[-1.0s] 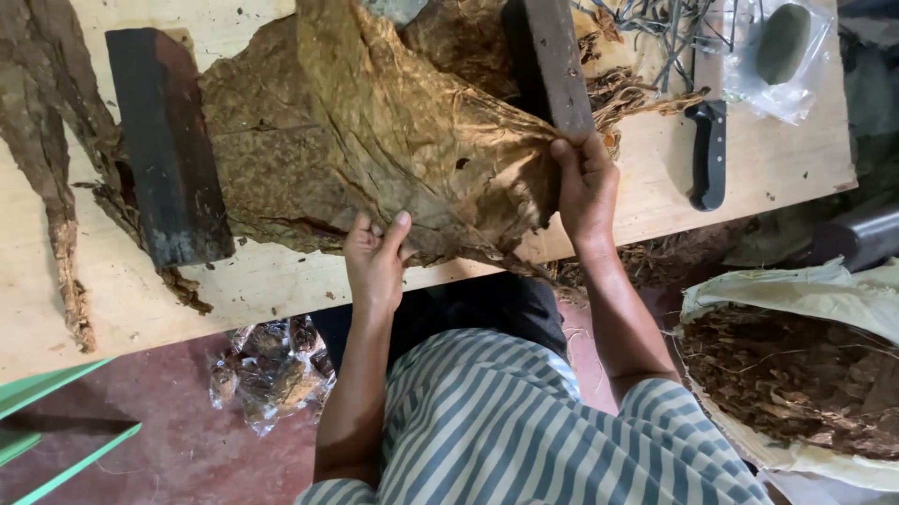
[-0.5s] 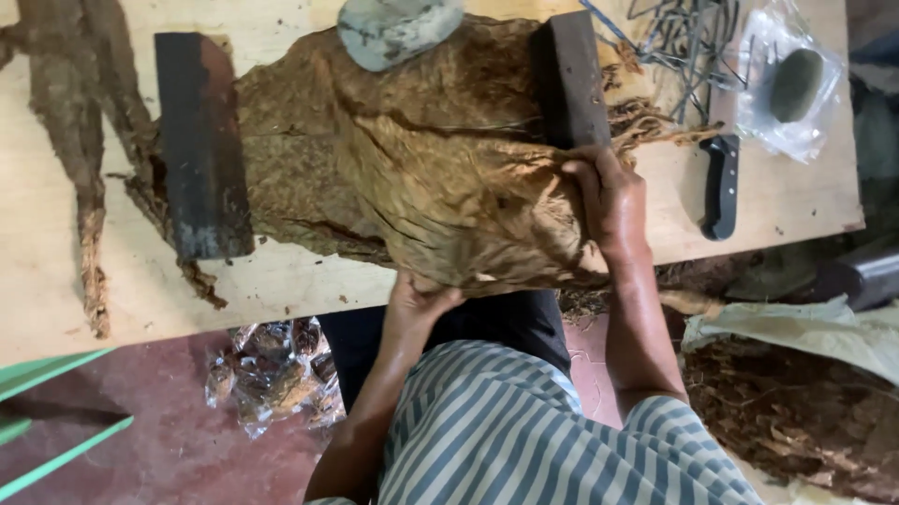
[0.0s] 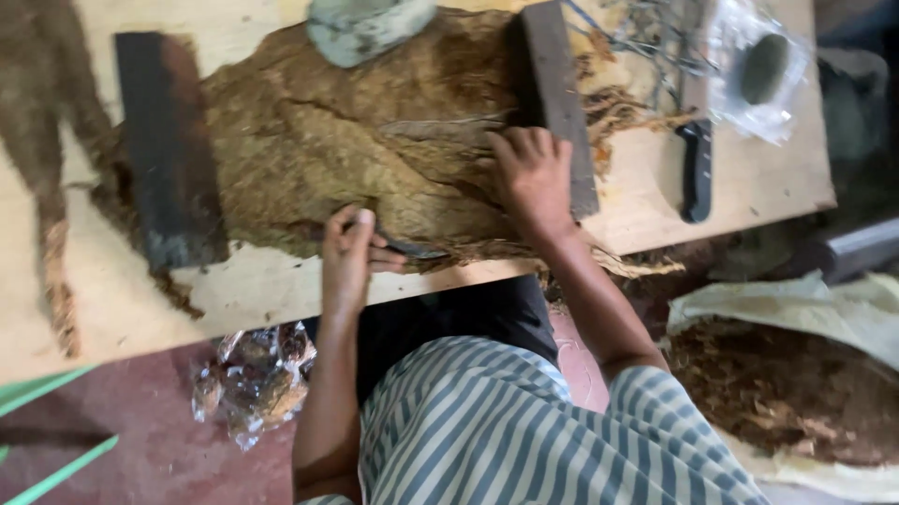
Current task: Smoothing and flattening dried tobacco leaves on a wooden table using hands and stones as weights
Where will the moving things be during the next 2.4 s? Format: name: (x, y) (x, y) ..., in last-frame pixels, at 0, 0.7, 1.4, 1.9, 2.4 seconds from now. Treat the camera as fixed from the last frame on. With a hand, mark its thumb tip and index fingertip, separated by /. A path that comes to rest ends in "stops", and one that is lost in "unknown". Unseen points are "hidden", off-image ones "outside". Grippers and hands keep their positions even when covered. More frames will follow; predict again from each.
large golden-brown tobacco leaf: (386, 175) (377, 167) (368, 183) (458, 205) (355, 150)
left hand: (364, 212)/(360, 209) (367, 213)/(361, 218) (410, 214)/(361, 194) (396, 260)/(373, 236) (356, 247)/(264, 222)
right hand: (486, 167)/(487, 141) (447, 176)/(465, 131) (459, 197)/(459, 183) (570, 133)/(573, 130) (446, 7)/(428, 9)

